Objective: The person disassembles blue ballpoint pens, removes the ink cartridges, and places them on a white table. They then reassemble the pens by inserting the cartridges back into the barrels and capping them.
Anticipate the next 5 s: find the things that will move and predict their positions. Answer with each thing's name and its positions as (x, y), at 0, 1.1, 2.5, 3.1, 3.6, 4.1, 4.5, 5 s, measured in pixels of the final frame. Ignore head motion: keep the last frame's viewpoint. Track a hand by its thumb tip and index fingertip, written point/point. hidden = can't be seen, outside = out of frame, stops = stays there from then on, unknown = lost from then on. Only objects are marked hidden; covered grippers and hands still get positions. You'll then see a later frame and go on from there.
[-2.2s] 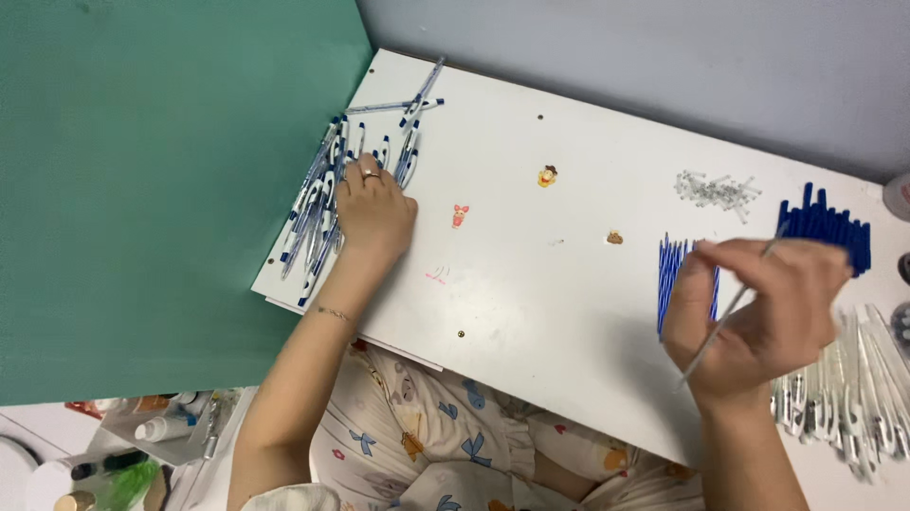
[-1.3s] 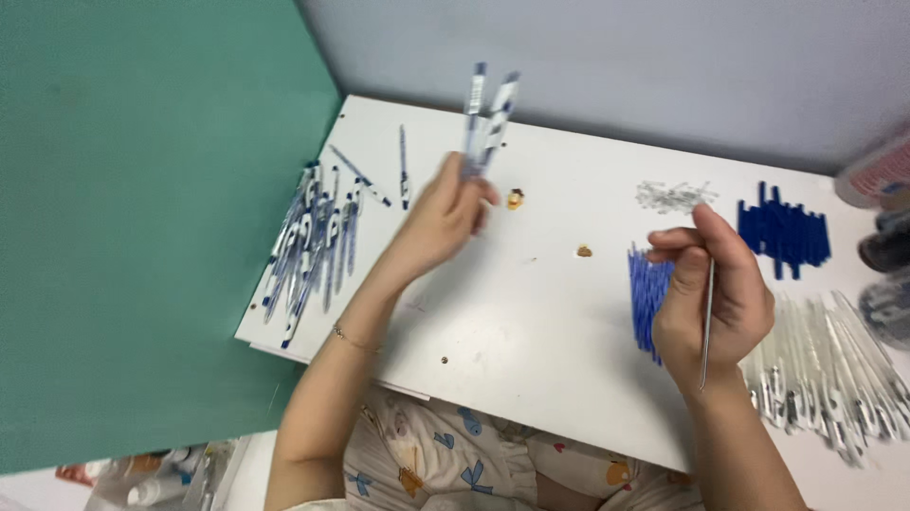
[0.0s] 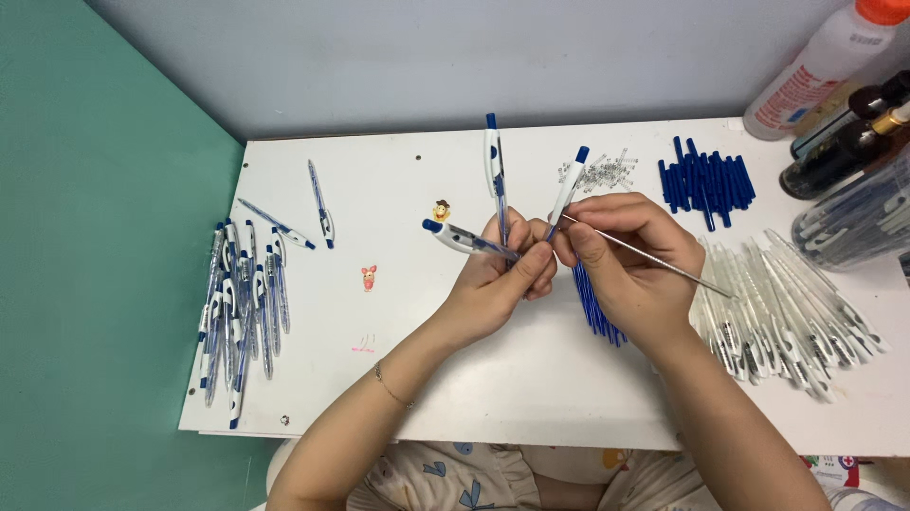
thin metal pick tool: (647, 255) (682, 259) (737, 195) (568, 300) (603, 280) (654, 291) (646, 321) (582, 309)
blue and white ballpoint pen: (563, 199) (592, 232) (561, 212) (480, 247) (417, 211) (418, 213) (431, 216) (455, 238)
blue and white ballpoint pen: (498, 177) (533, 196) (519, 184) (391, 139) (255, 136) (307, 149) (323, 146) (339, 132)
blue and white ballpoint pen: (475, 243) (507, 252) (509, 245) (349, 177) (234, 207) (278, 190) (291, 185) (305, 192)
blue ink cartridge: hidden hidden hidden hidden (515, 234) (566, 200) hidden hidden
left hand: (543, 241)/(522, 247) (563, 264)/(542, 268) (529, 244)/(510, 243) (428, 174)/(429, 212) (293, 154)/(335, 177) (325, 154)/(355, 181) (344, 155)/(368, 180) (366, 160)/(402, 186)
right hand: (574, 225)/(579, 223) (640, 189)/(611, 175) (686, 136)/(661, 136) (519, 269)/(511, 262) (561, 252)/(557, 249) (606, 241)/(603, 245) (635, 310)/(644, 325) (522, 278)/(511, 259)

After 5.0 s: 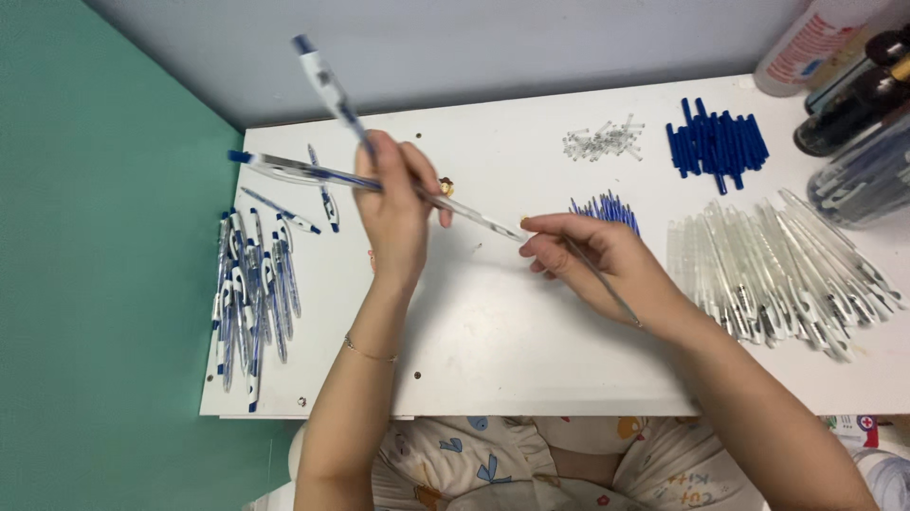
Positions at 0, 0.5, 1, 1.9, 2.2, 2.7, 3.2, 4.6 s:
thin metal pick tool: (600, 280) (599, 296) (604, 174) (798, 401) (772, 376) (663, 224) (657, 207) (782, 204)
blue and white ballpoint pen: (466, 213) (459, 228) (455, 197) hidden hidden hidden hidden hidden
blue and white ballpoint pen: (341, 106) (334, 111) (321, 114) (488, 143) (518, 150) (544, 163) (558, 177) (589, 205)
blue and white ballpoint pen: (310, 172) (297, 196) (297, 175) (462, 162) (455, 163) (469, 181) (490, 200) (538, 209)
left hand: (370, 134)/(409, 161) (350, 143)/(412, 177) (344, 140)/(396, 161) (498, 175)/(501, 192) (500, 176)/(527, 193) (525, 198)/(562, 202) (545, 217)/(571, 223) (557, 230)/(573, 246)
right hand: (536, 250)/(524, 232) (524, 277)/(516, 266) (618, 145)/(611, 135) (813, 324)/(819, 329) (796, 314)/(817, 306) (580, 178)/(605, 164) (582, 192)/(588, 192) (740, 113)/(728, 140)

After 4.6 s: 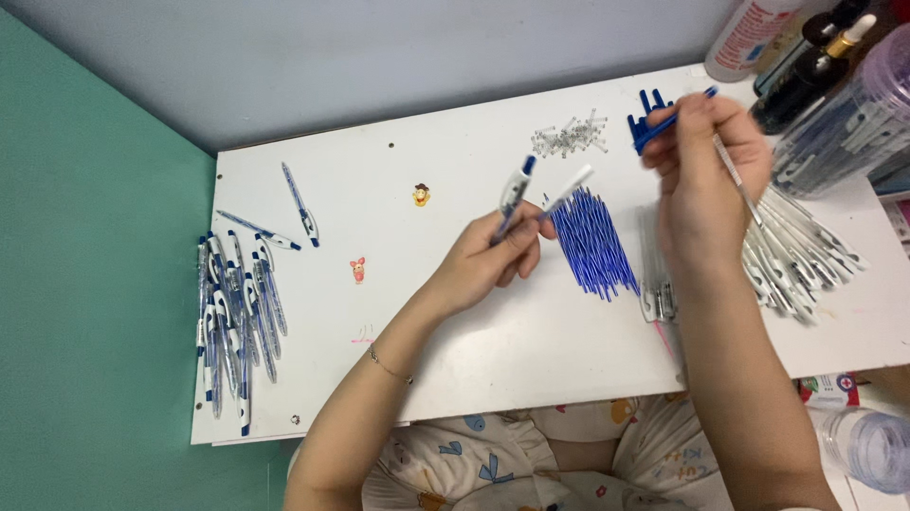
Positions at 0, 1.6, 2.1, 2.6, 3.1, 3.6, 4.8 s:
thin metal pick tool: (737, 177) hidden hidden (681, 222) (594, 226) (614, 216) (595, 302)
blue and white ballpoint pen: (560, 194) (538, 183) (534, 186) (509, 188) (485, 203) (374, 160) (514, 258)
blue and white ballpoint pen: (512, 203) (497, 186) (494, 186) (497, 202) (489, 244) (360, 180) (515, 306)
left hand: (532, 221)/(549, 236) (515, 210)/(522, 207) (512, 210)/(519, 208) (464, 209)/(500, 190) (455, 187)/(458, 195) (329, 149)/(342, 169) (514, 244)/(492, 233)

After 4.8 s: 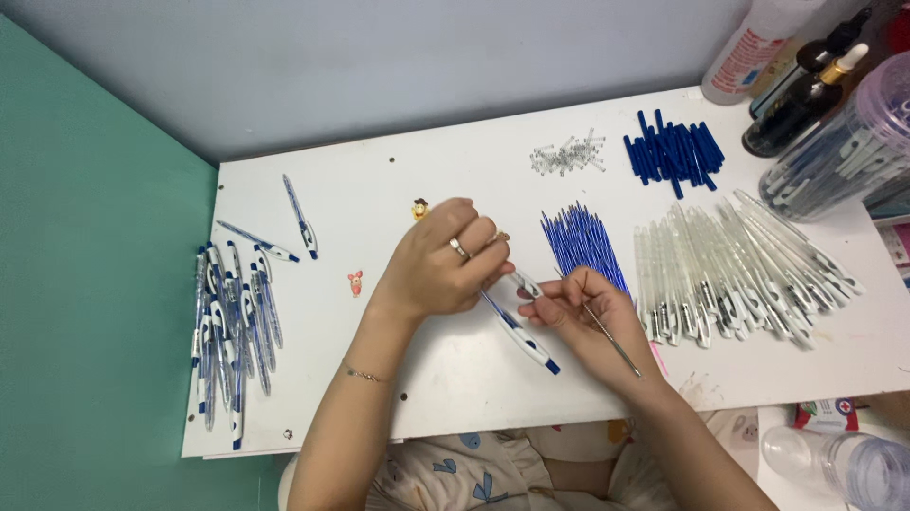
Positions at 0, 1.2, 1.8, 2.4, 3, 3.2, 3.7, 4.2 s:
thin metal pick tool: (600, 326) (634, 319) (805, 362) (811, 357) (788, 278) (667, 178) (651, 210) (682, 203)
blue and white ballpoint pen: (518, 280) (541, 243) hidden hidden hidden hidden hidden hidden
blue and white ballpoint pen: (518, 329) (520, 281) (586, 225) (589, 149) (560, 145) (526, 161) (550, 175) (566, 183)
left hand: (518, 266)/(495, 253) (514, 232)/(512, 217) (544, 211)/(551, 212) (533, 166)/(543, 166) (536, 179)/(565, 175) (511, 199)/(546, 192) (536, 224)/(566, 218) (547, 227)/(579, 221)
right hand: (545, 301)/(572, 306) (564, 267)/(606, 275) (794, 313)/(805, 346) (805, 306)/(816, 331) (712, 239)/(671, 195) (599, 163)/(566, 150) (589, 195)/(581, 192) (626, 180)/(603, 189)

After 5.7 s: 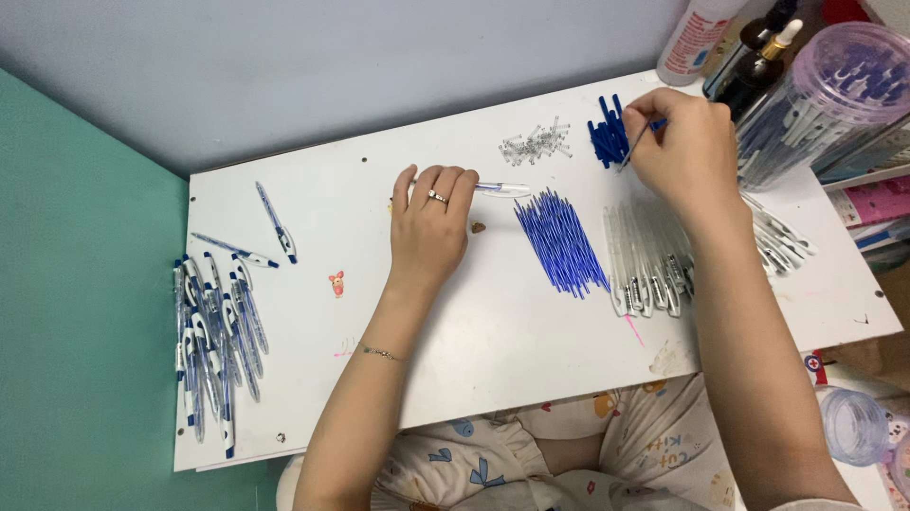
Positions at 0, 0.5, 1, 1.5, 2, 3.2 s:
thin metal pick tool: (634, 145) (593, 196) (589, 187) (592, 198) (592, 175) (586, 217)
blue and white ballpoint pen: (481, 187) (468, 183) (469, 184) (469, 185) (461, 182) (390, 144)
dark blue pen plunger: (657, 125) (579, 159) (574, 156) hidden hidden hidden
left hand: (455, 190)/(473, 178) (452, 181)/(467, 177) (452, 186)/(469, 177) (450, 187)/(468, 178) (449, 183)/(462, 179) (402, 163)/(414, 142)
right hand: (633, 117)/(632, 115) (594, 186)/(588, 179) (595, 177)/(586, 172) (603, 186)/(591, 186) (571, 170)/(582, 168) (537, 204)/(562, 199)

